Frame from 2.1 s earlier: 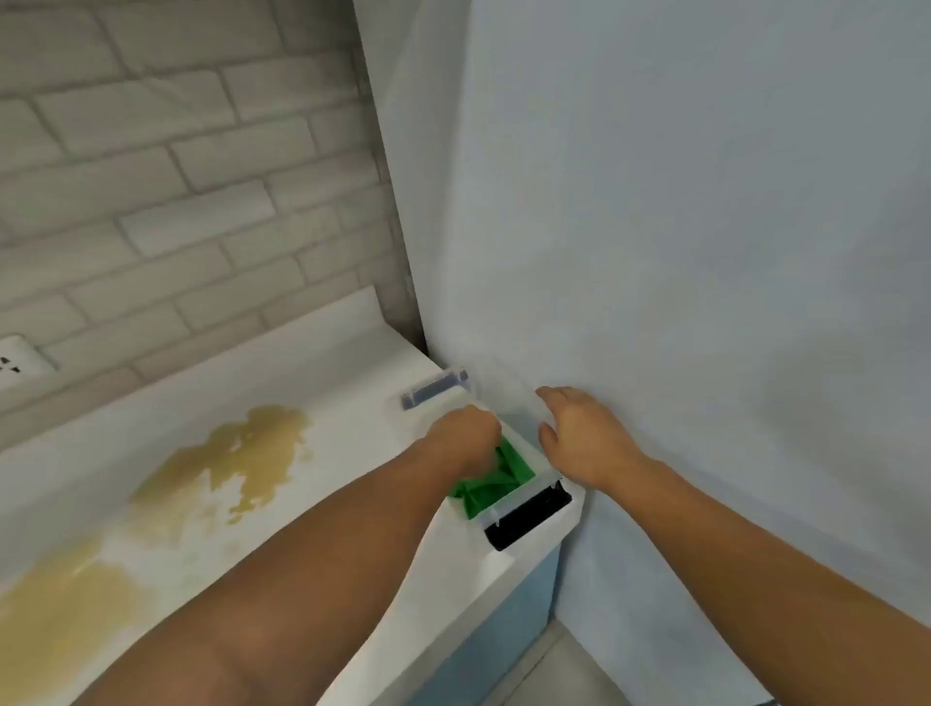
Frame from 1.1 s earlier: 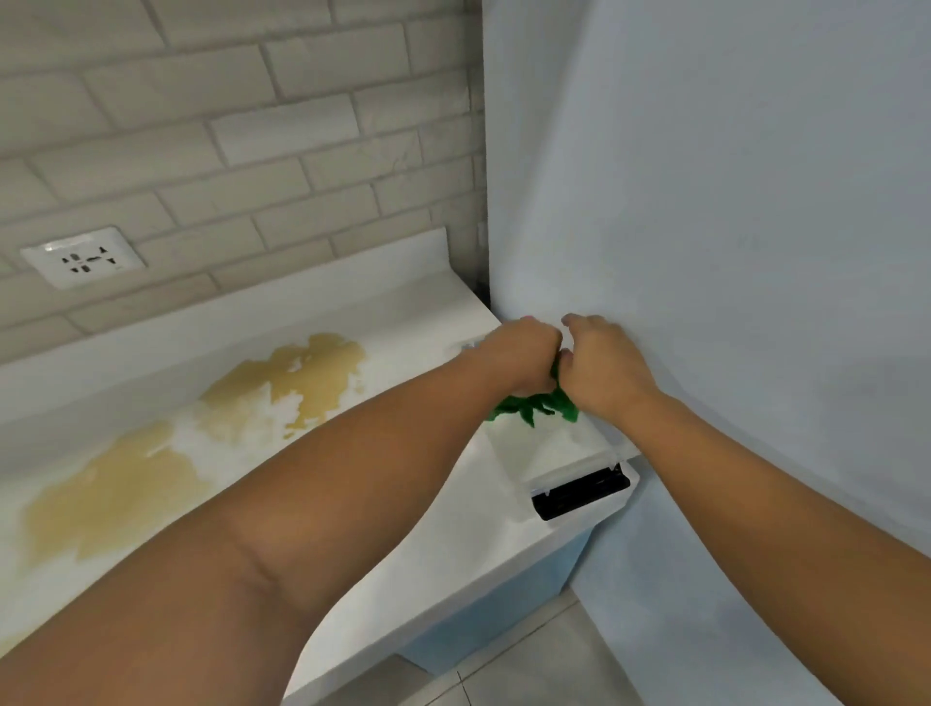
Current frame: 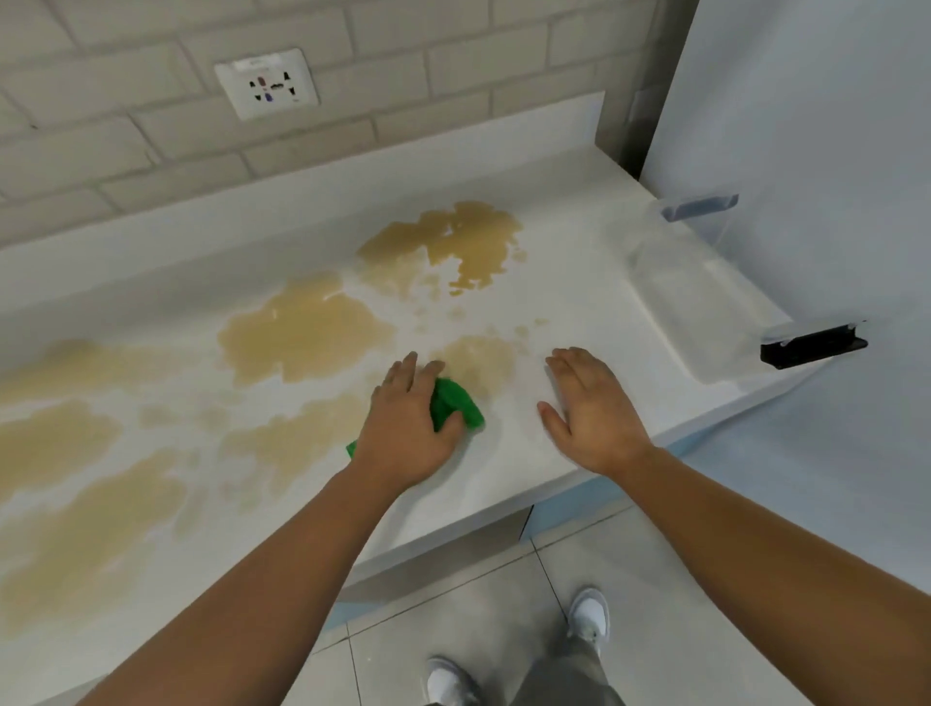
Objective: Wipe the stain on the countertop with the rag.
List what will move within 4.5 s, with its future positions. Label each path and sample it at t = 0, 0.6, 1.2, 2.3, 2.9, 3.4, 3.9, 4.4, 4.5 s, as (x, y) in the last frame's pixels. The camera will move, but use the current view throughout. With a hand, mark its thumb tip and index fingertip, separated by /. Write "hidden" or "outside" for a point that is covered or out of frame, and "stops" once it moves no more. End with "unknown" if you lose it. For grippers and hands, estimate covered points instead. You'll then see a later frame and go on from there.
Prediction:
green rag: (433, 413) (395, 438) (419, 451) (409, 408) (390, 420) (474, 409) (506, 364) (531, 339) (522, 359)
left hand: (461, 414)/(438, 364) (421, 434)/(403, 426) (447, 418)/(422, 398) (450, 392)/(426, 370) (429, 409)/(416, 382) (506, 424)/(514, 395) (541, 378)/(545, 355) (569, 346)/(571, 321) (557, 370)/(563, 348)
right hand: (544, 402)/(555, 367) (560, 398)/(564, 369) (566, 384)/(565, 357) (578, 379)/(578, 351) (581, 377)/(578, 346) (594, 373)/(604, 339) (586, 366)/(601, 333) (590, 355)/(607, 326) (589, 355)/(607, 326)

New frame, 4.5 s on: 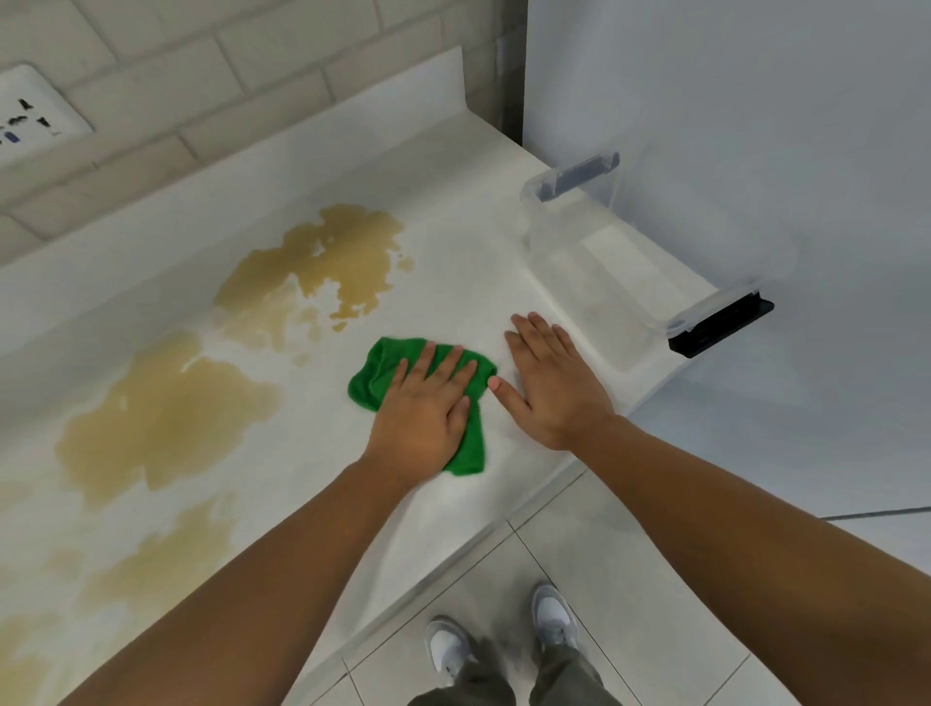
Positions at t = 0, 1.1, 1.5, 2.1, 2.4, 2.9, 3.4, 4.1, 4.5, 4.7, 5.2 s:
green rag: (425, 393) (382, 376) (295, 348) (312, 342) (377, 348) (370, 325) (346, 310) (412, 295) (429, 228) (406, 249) (406, 248)
left hand: (465, 400)/(469, 367) (423, 375)/(425, 338) (335, 330)/(321, 304) (346, 321)/(334, 300) (416, 347)/(415, 318) (410, 315)/(405, 287) (384, 293)/(373, 268) (327, 341)/(318, 326) (334, 337)/(315, 312) stops
right hand: (495, 377)/(512, 330) (487, 368)/(511, 331) (441, 312)/(459, 279) (441, 301)/(453, 271) (442, 297)/(451, 270) (450, 293)/(454, 269) (449, 292)/(453, 270) (401, 323)/(398, 299) (387, 237)/(407, 216) (384, 271)/(375, 249) (371, 262)/(365, 238)

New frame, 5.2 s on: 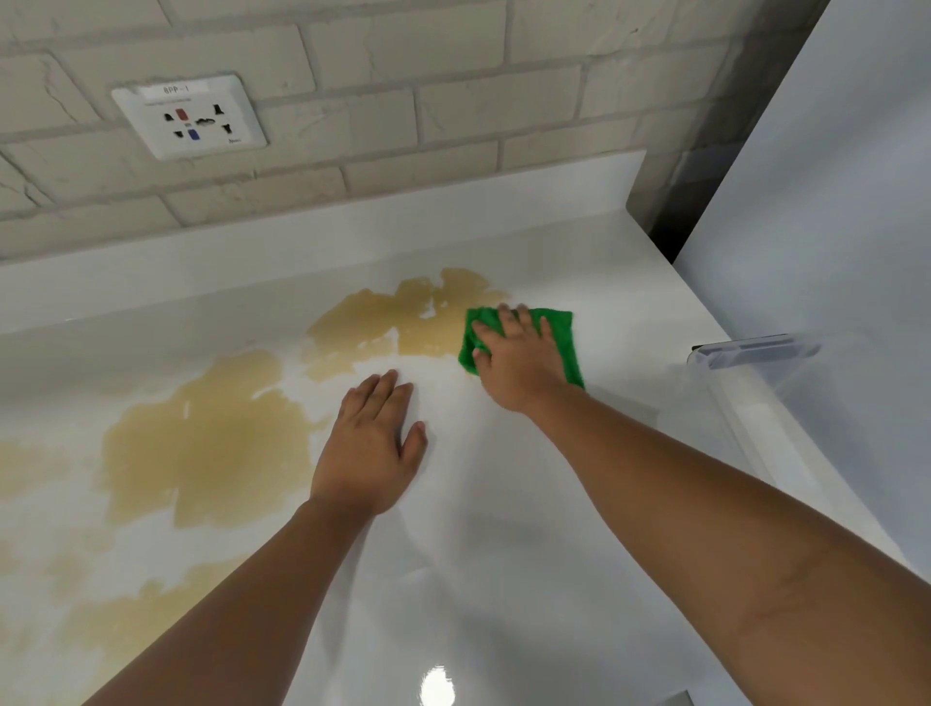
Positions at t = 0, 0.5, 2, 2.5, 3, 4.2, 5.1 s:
green rag: (521, 344) (562, 362) (528, 326) (519, 366) (496, 360) (480, 381) (522, 404)
left hand: (416, 423)/(403, 385) (417, 423)/(404, 383) (419, 419)/(400, 373) (430, 448)/(411, 402) (431, 470)/(412, 417) (423, 505)/(400, 450) (420, 502)/(399, 448)
right hand: (479, 348)/(480, 317) (526, 366)/(533, 332) (503, 340)/(485, 309) (491, 382)/(470, 347) (472, 376)/(446, 348) (455, 405)/(425, 378) (491, 426)/(462, 391)

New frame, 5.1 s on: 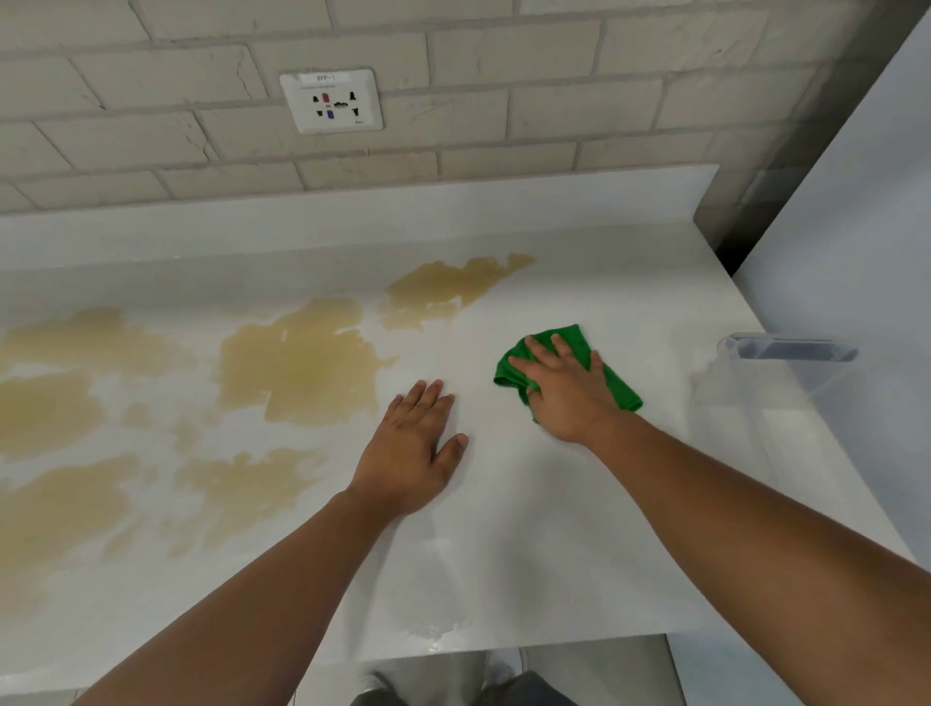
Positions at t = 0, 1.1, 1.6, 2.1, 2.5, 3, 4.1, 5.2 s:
green rag: (561, 373) (467, 468) (449, 376) (426, 401) (412, 375) (395, 337) (445, 301) (426, 290)
left hand: (460, 432)/(448, 389) (493, 469)/(491, 428) (481, 377)/(481, 337) (467, 400)/(463, 355) (451, 368)/(447, 334) (427, 334)/(423, 309) (477, 306)/(485, 284) (460, 286)/(461, 265)
right hand: (531, 387)/(509, 354) (542, 461)/(523, 436) (556, 383)/(550, 363) (542, 353)/(539, 340) (537, 345)/(548, 335) (543, 341)/(554, 326) stops

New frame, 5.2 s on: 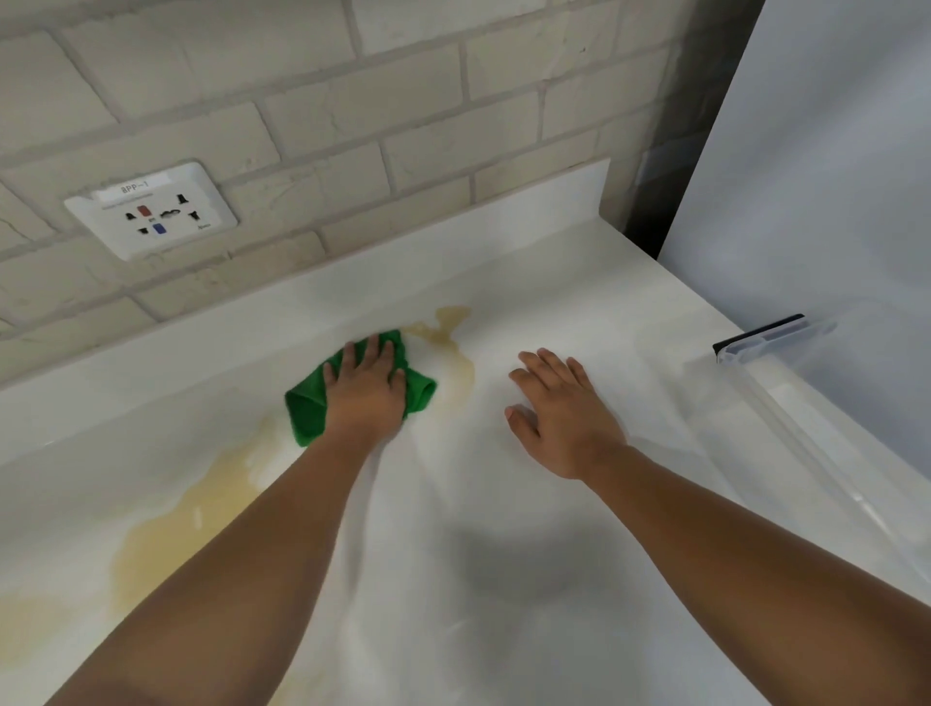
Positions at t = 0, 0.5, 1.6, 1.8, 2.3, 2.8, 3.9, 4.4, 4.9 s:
green rag: (359, 386) (338, 394) (429, 340) (436, 388) (454, 351) (385, 344) (481, 299) (391, 351) (345, 366)
left hand: (398, 368)/(387, 341) (375, 388)/(374, 362) (472, 340)/(474, 309) (465, 403)/(484, 370) (503, 348)/(499, 326) (425, 324)/(416, 301) (525, 295)/(521, 270) (425, 345)/(425, 319) (380, 338)/(371, 317)
right hand: (515, 405)/(517, 372) (519, 408)/(518, 375) (531, 399)/(543, 367) (529, 403)/(543, 366) (523, 404)/(542, 363) (523, 404)/(541, 359) (535, 383)/(562, 343) (536, 386)/(564, 356) (539, 389)/(563, 367)

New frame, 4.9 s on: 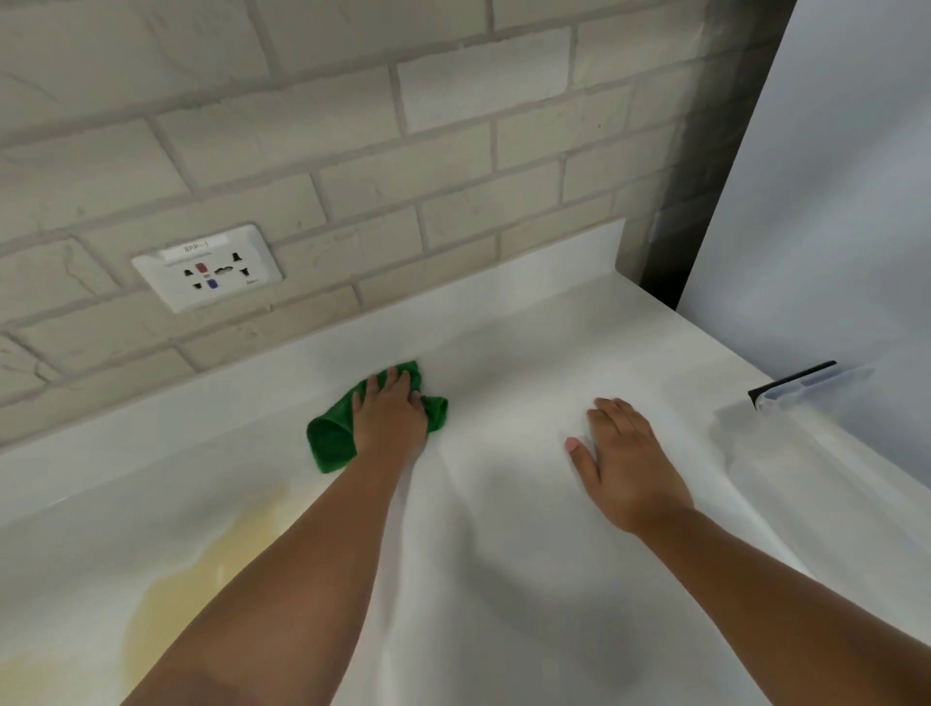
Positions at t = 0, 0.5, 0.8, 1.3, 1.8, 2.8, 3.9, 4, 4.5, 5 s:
green rag: (375, 416) (458, 436) (539, 576) (499, 602) outside (732, 652) outside outside outside outside
left hand: (411, 389)/(401, 369) (504, 436)/(507, 403) (602, 592)/(604, 537) (566, 598)/(546, 544) outside/(805, 686) (819, 659)/(788, 584) outside outside outside outside
right hand: (574, 439)/(594, 417) (588, 438)/(593, 412) (647, 552)/(626, 514) outside/(809, 673) outside outside outside outside outside outside

